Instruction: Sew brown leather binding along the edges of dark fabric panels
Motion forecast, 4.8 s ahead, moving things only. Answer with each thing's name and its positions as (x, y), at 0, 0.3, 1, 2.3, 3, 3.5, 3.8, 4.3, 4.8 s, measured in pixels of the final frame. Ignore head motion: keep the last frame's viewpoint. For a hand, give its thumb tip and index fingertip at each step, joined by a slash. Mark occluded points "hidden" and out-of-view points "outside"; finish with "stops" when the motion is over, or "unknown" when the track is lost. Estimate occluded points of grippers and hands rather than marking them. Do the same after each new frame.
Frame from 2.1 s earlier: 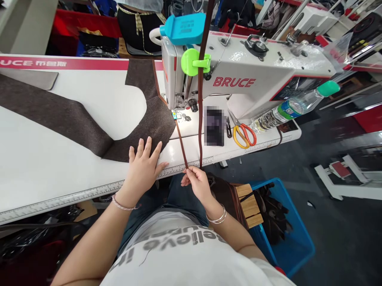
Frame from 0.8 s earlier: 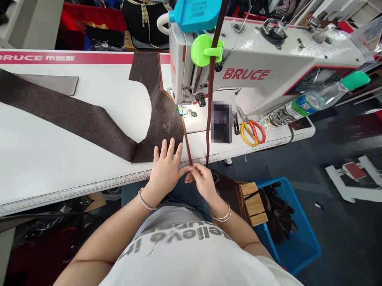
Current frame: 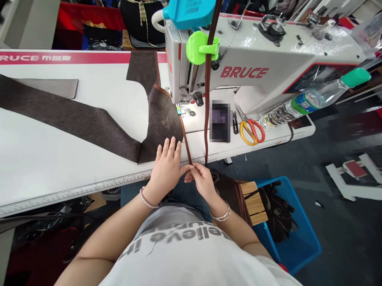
dark brown fabric panel: (149, 146) (151, 146) (153, 130) stops
left hand: (190, 163)/(180, 142) (191, 161)/(182, 142) (171, 148)/(167, 139) (159, 149)/(160, 143) (158, 149)/(161, 145) (159, 150)/(162, 144) (159, 150)/(163, 144) (160, 150)/(163, 143) (163, 150)/(166, 143)
right hand: (190, 164)/(188, 173) (190, 164)/(188, 173) (190, 163)/(186, 169) (222, 144)/(224, 138) (199, 172)/(203, 166) (191, 170)/(186, 173) (190, 170)/(186, 175) (191, 168)/(188, 173) (191, 167)/(186, 172)

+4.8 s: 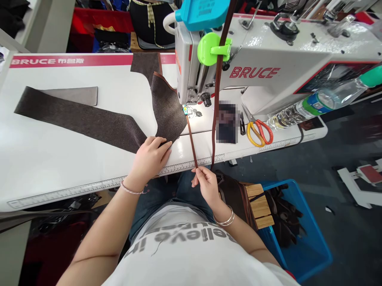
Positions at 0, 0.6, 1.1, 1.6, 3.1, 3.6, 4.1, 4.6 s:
dark brown fabric panel: (161, 132) (163, 132) (163, 129) (158, 138) (162, 123) (166, 129) (166, 129) (169, 131)
left hand: (170, 150)/(173, 144) (174, 150)/(175, 142) (161, 146)/(165, 138) (148, 144)/(140, 146) (157, 142)/(169, 136) (163, 149)/(175, 141) (162, 148)/(174, 141) (171, 151)/(179, 142)

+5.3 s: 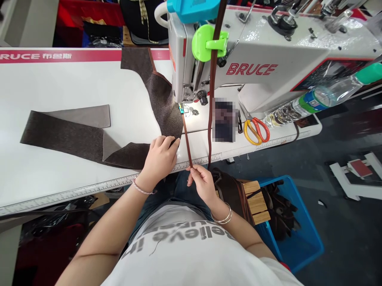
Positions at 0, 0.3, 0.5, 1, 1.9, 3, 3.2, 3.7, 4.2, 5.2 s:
dark brown fabric panel: (168, 131) (170, 131) (171, 131) (171, 130) (173, 127) (173, 125) (174, 133) (178, 147) (177, 145) (173, 146)
brown leather binding strip: (189, 148) (188, 147) (188, 147) (188, 147) (188, 147) (187, 146) (186, 148) (188, 145) (186, 132) (184, 131)
left hand: (174, 151)/(180, 140) (178, 150)/(182, 139) (177, 150)/(182, 139) (179, 148)/(185, 138) (180, 146)/(185, 137) (174, 145)/(180, 132) (171, 157)/(169, 139) (182, 210)/(180, 210) (171, 186)/(171, 187) (172, 195)/(164, 203)
right hand: (191, 168)/(186, 171) (191, 168)/(186, 172) (191, 168)/(186, 171) (190, 167)/(185, 171) (190, 165)/(186, 168) (187, 165)/(183, 167) (185, 168)/(182, 169) (182, 177)/(182, 169) (189, 186)/(188, 186) (186, 180)/(183, 181)

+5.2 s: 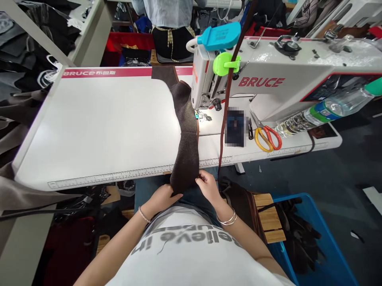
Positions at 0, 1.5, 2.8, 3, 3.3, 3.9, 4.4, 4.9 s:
dark brown fabric panel: (187, 147) (192, 124) (191, 121) (191, 121) (191, 121) stops
brown leather binding strip: (198, 133) (205, 144) (202, 144) (203, 143) stops
left hand: (182, 192)/(175, 199) (197, 144)/(198, 132) (197, 142)/(199, 132) (197, 142)/(199, 132) (197, 142)/(199, 132) (196, 140)/(198, 131) stops
right hand: (197, 178)/(194, 179) (208, 159)/(205, 166) (204, 159)/(201, 164) (204, 159)/(200, 164) (202, 158)/(199, 164) (203, 157)/(200, 162) (200, 156)/(198, 162) (199, 151)/(198, 148)

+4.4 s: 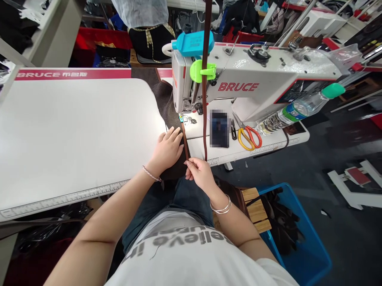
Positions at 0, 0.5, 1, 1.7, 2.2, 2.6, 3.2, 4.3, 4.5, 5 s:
dark brown fabric panel: (174, 124) (174, 123) (175, 140) (176, 139) (175, 140) (175, 140) (176, 139) (175, 143) (173, 144) (178, 145)
brown leather binding strip: (186, 146) (187, 145) (206, 134) (207, 133) (205, 134) (205, 134) (204, 134) (206, 142) (207, 143) (194, 149)
left hand: (182, 144)/(183, 134) (181, 143)/(182, 134) (173, 128)/(168, 124) (177, 125)/(173, 118) (178, 125)/(177, 119) (178, 124)/(177, 118) (180, 125)/(177, 120) (177, 127)/(175, 120) (176, 128)/(174, 117) (176, 130)/(175, 114)
right hand: (186, 161)/(184, 167) (184, 155)/(184, 153) (182, 128)/(183, 132) (178, 125)/(183, 127) (181, 125)/(184, 126) (181, 124)/(184, 124) (181, 125)/(184, 124) (179, 127)/(180, 123) (181, 132)/(183, 122) (223, 144)/(228, 134)

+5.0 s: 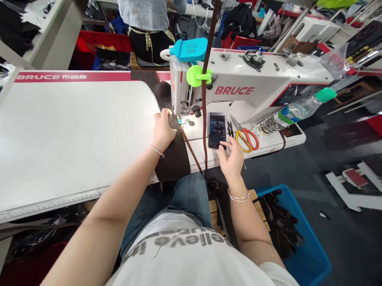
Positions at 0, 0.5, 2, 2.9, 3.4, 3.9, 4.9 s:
dark brown fabric panel: (177, 146) (176, 146) (179, 158) (178, 153) (174, 131) (172, 136) (173, 138)
brown leather binding strip: (192, 151) (192, 149) (187, 155) (189, 153) (188, 153) (188, 153) (187, 164)
left hand: (174, 132)/(173, 116) (175, 130)/(179, 128) (181, 142)/(181, 135) (180, 139)/(181, 134) (178, 148)/(181, 139) (181, 158)/(187, 150) (184, 163)/(188, 154)
right hand: (221, 146)/(225, 136) (207, 175)/(206, 168) (191, 178)/(187, 183) (195, 173)/(191, 178) (208, 170)/(205, 169) (223, 152)/(226, 143) (191, 196)/(189, 200)

